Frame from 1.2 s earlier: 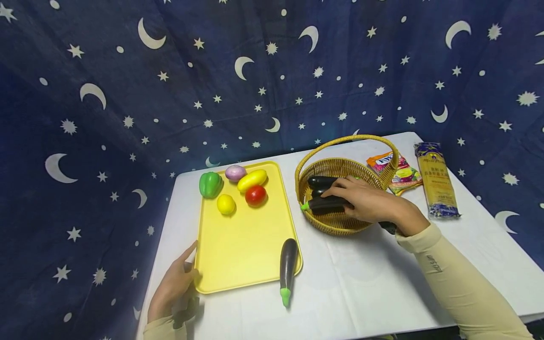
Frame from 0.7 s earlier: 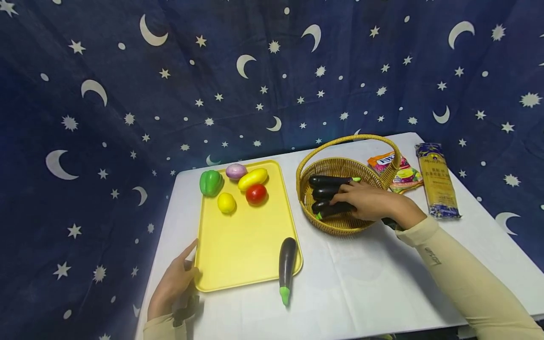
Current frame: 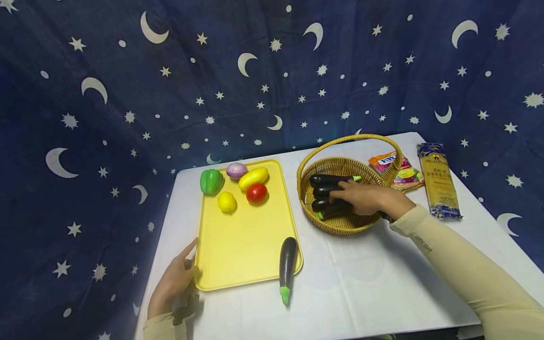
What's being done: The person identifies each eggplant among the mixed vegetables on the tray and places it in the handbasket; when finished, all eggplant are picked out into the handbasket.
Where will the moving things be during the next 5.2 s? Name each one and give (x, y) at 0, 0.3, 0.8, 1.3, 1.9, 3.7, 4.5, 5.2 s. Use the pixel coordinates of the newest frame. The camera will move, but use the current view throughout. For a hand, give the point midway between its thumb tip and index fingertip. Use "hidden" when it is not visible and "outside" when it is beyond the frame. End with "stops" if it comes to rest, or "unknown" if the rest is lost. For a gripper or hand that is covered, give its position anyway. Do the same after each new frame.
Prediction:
dark purple eggplant with green stem: (287, 267) (287, 267) (287, 267) (287, 267) (287, 268) (279, 251) (332, 210) (338, 187)
right hand: (345, 206) (346, 207) (346, 209) (329, 207) (284, 261) (287, 250) (334, 214) (349, 184)

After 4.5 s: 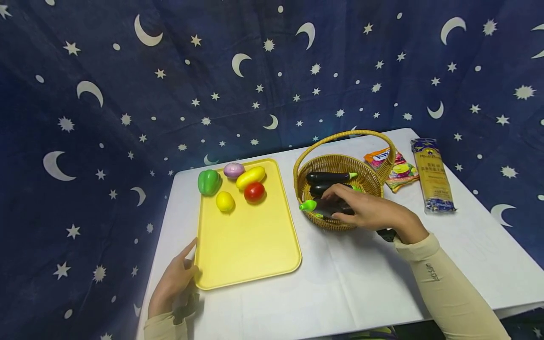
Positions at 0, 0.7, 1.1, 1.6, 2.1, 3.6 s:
dark purple eggplant with green stem: (328, 206) (334, 183) (329, 177) stops
right hand: (330, 209) (344, 181) (338, 175) (332, 171) (330, 172) (334, 163)

